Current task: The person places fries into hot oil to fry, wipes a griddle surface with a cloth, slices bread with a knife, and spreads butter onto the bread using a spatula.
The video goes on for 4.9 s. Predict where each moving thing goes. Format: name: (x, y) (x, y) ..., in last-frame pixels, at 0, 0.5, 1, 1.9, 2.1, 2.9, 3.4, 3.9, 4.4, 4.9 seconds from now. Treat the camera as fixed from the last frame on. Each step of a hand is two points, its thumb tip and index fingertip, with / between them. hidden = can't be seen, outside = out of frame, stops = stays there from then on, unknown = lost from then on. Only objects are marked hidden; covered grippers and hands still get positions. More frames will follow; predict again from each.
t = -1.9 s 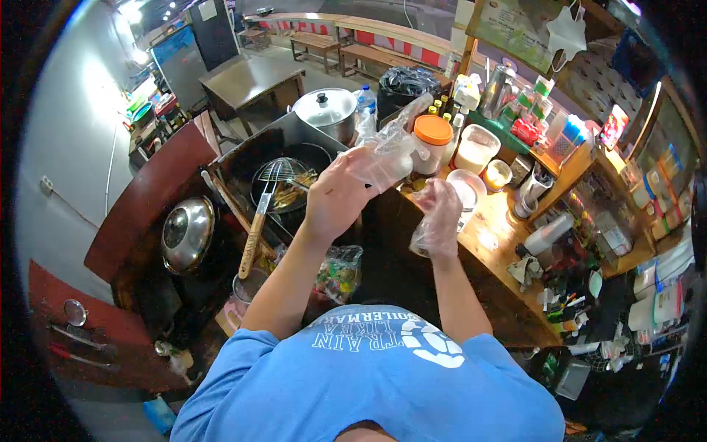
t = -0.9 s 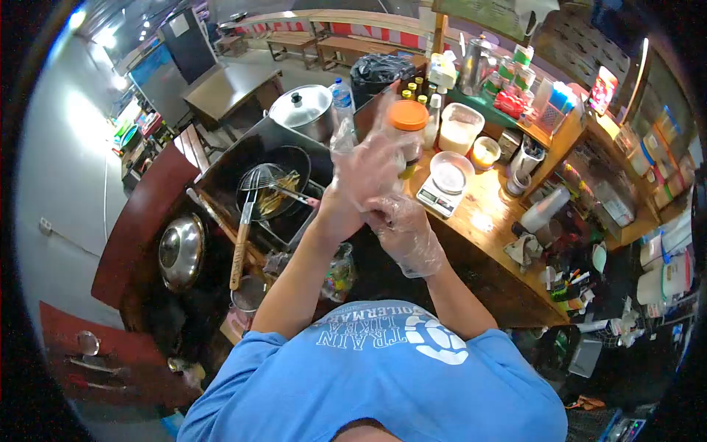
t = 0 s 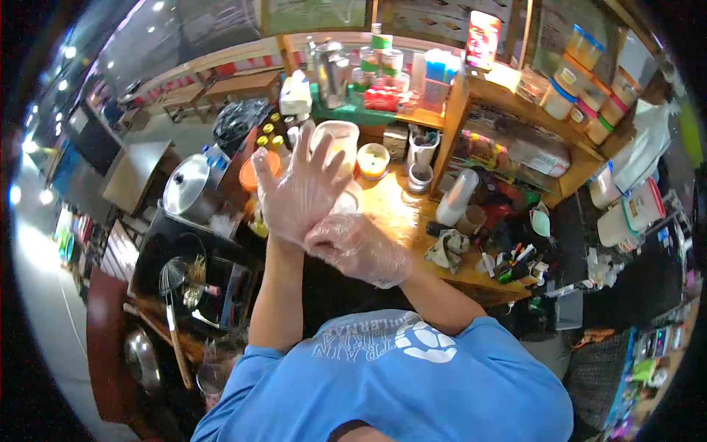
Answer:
white paper tissue: hidden (296, 68) (290, 68) (304, 306) (266, 356) (146, 427) (156, 411) (143, 395) (141, 390) (158, 409)
left hand: (261, 153)/(311, 126) (313, 77)/(308, 75) (297, 71)/(290, 74) (295, 312)/(292, 305) (271, 361)/(268, 356) (149, 432)/(150, 432) (155, 419)/(157, 418) (145, 403)/(145, 401) (141, 397)/(141, 393) (161, 418)/(161, 416)
right hand: (317, 251)/(315, 245) (355, 208)/(358, 207) (397, 240)/(397, 243) (304, 295)/(295, 297) (281, 353)/(273, 360) (261, 398)/(266, 388) (270, 401)/(278, 395) (279, 406)/(288, 403) (316, 405)/(321, 401) (301, 405)/(304, 403)

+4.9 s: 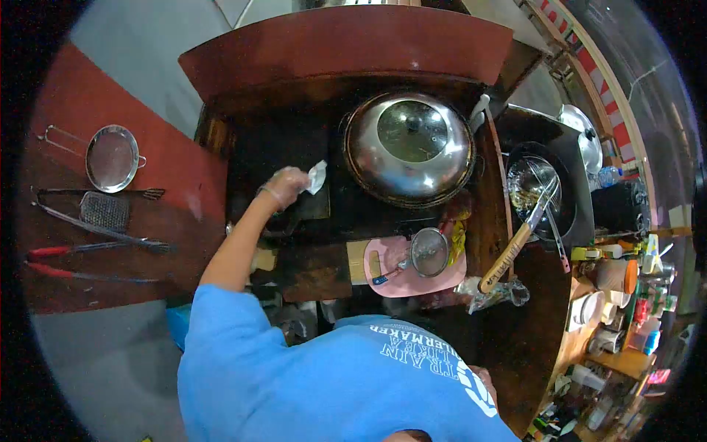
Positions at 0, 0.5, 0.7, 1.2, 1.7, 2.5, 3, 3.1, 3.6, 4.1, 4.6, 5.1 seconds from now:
white paper tissue: (316, 177) (304, 123) (316, 166) (326, 124) (297, 191) (279, 181) (282, 189) (295, 190) (322, 195) (301, 177) (294, 179) hidden
left hand: (296, 182)/(303, 183) (292, 141)/(297, 136) (299, 172)/(305, 172) (315, 126)/(317, 125) (276, 177)/(282, 178) (258, 189)/(263, 188) (283, 208)/(282, 206) (297, 208)/(294, 206) (316, 195)/(313, 195) (292, 172)/(283, 171) (300, 170)/(292, 169) (315, 185)/(309, 184)

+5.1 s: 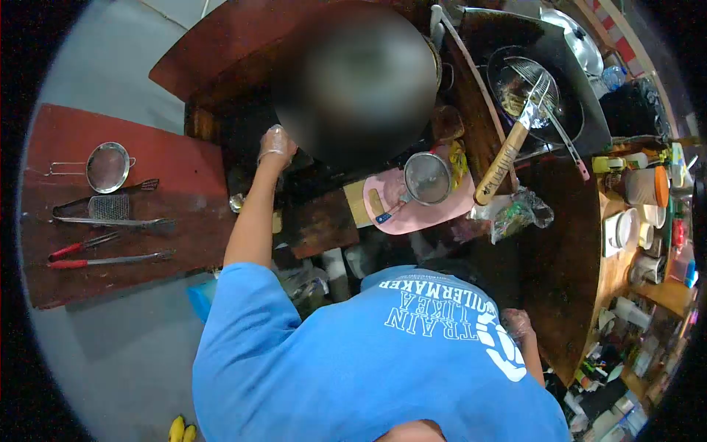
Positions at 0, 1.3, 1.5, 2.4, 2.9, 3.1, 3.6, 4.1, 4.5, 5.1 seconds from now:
white paper tissue: hidden hidden hidden hidden (695, 183) hidden (657, 249) (589, 262) (446, 257) (234, 154)
left hand: (292, 137)/(288, 138) (495, 209)/(488, 208) (515, 226)/(505, 221) (527, 237)/(516, 233) (510, 283)/(500, 281) (498, 280)/(492, 279) (655, 267)/(661, 247) (584, 275)/(589, 265) (429, 258)/(432, 249) (235, 159)/(236, 158)
right hand: (502, 322)/(501, 317) (556, 348)/(553, 349) (564, 346)/(563, 341) unknown

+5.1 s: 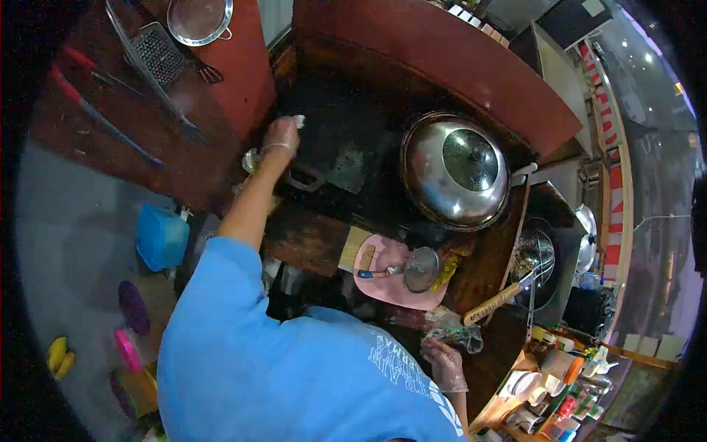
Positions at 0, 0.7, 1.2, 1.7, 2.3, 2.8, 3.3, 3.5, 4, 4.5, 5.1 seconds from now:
white paper tissue: (298, 122) (350, 165) (316, 155) (297, 111) (322, 97) (321, 74) (389, 122) (379, 156) (307, 134) (358, 175) (391, 241)
left hand: (295, 127)/(295, 127) (335, 169)/(335, 171) (311, 170)/(309, 167) (302, 126)/(298, 121) (321, 109)/(320, 108) (321, 81)/(318, 79) (372, 120)/(382, 123) (360, 149)/(370, 154) (295, 136)/(299, 138) (352, 189)/(352, 188) (398, 226)/(404, 226)
right hand: (433, 351)/(428, 340) (429, 352)/(423, 344) (430, 361)/(424, 354) (431, 367)/(426, 362) (424, 372)/(419, 368) (421, 380)/(415, 375) (418, 379)/(414, 374) (412, 375)/(411, 369) (415, 371)/(411, 368) (413, 375)/(412, 371) (424, 275)/(422, 255)

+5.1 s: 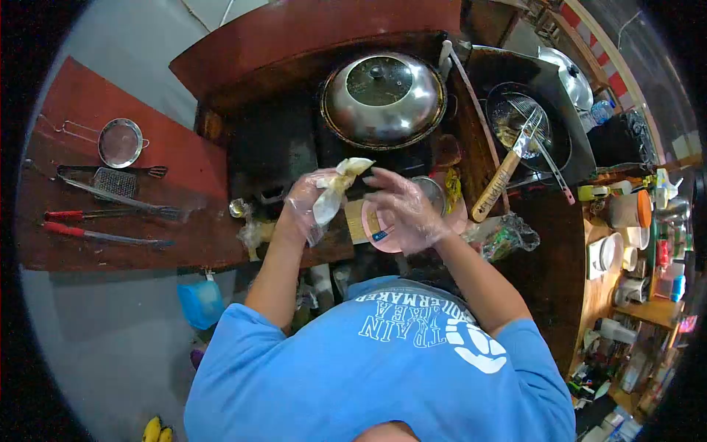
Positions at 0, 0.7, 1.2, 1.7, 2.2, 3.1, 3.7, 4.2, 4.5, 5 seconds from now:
white paper tissue: (337, 188) (348, 202) (369, 198) (295, 176) (292, 140) (253, 147) (252, 178) (278, 161) (237, 182) (329, 153)
left hand: (332, 173)/(341, 170) (342, 188)/(345, 184) (362, 196)/(359, 187) (285, 173)/(281, 177) (283, 147)/(285, 146) (248, 149)/(250, 150) (239, 179)/(242, 175) (272, 163)/(271, 162) (238, 181)/(239, 184) (323, 156)/(322, 155)
right hand: (378, 196)/(369, 181) (358, 209)/(356, 184) (368, 199)/(375, 170) (386, 240)/(392, 200) (436, 252)/(437, 235) (459, 263)/(459, 251) (458, 265)/(460, 257) (463, 270)/(464, 261) stops

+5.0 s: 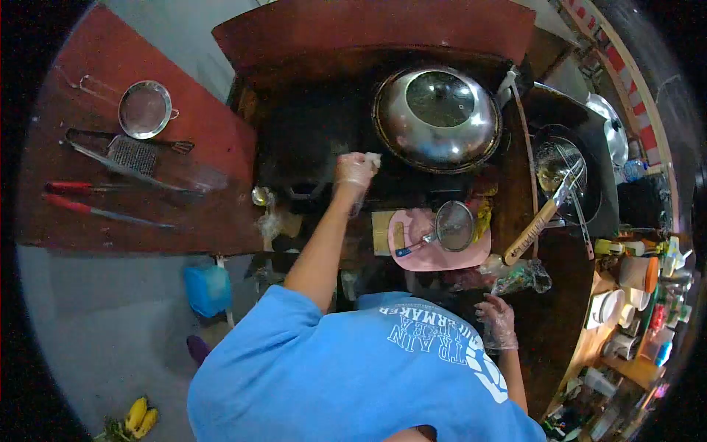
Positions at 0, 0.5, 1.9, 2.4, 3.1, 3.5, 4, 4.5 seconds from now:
white paper tissue: (372, 161) (284, 162) (358, 163) (310, 90) (366, 194) (456, 270) hidden hidden
left hand: (366, 163)/(364, 162) (280, 164)/(275, 166) (343, 162)/(343, 164) (306, 96)/(304, 94) (359, 188)/(359, 189) (455, 277)/(457, 264) (543, 272)/(540, 266) (516, 266)/(512, 263)
right hand: (483, 306)/(485, 297) (488, 313)/(490, 304) (484, 320)/(486, 311) (487, 343)/(489, 337) (502, 342)/(502, 334) (536, 362)/(537, 355) (532, 396)/(534, 390) (512, 403)/(515, 398)

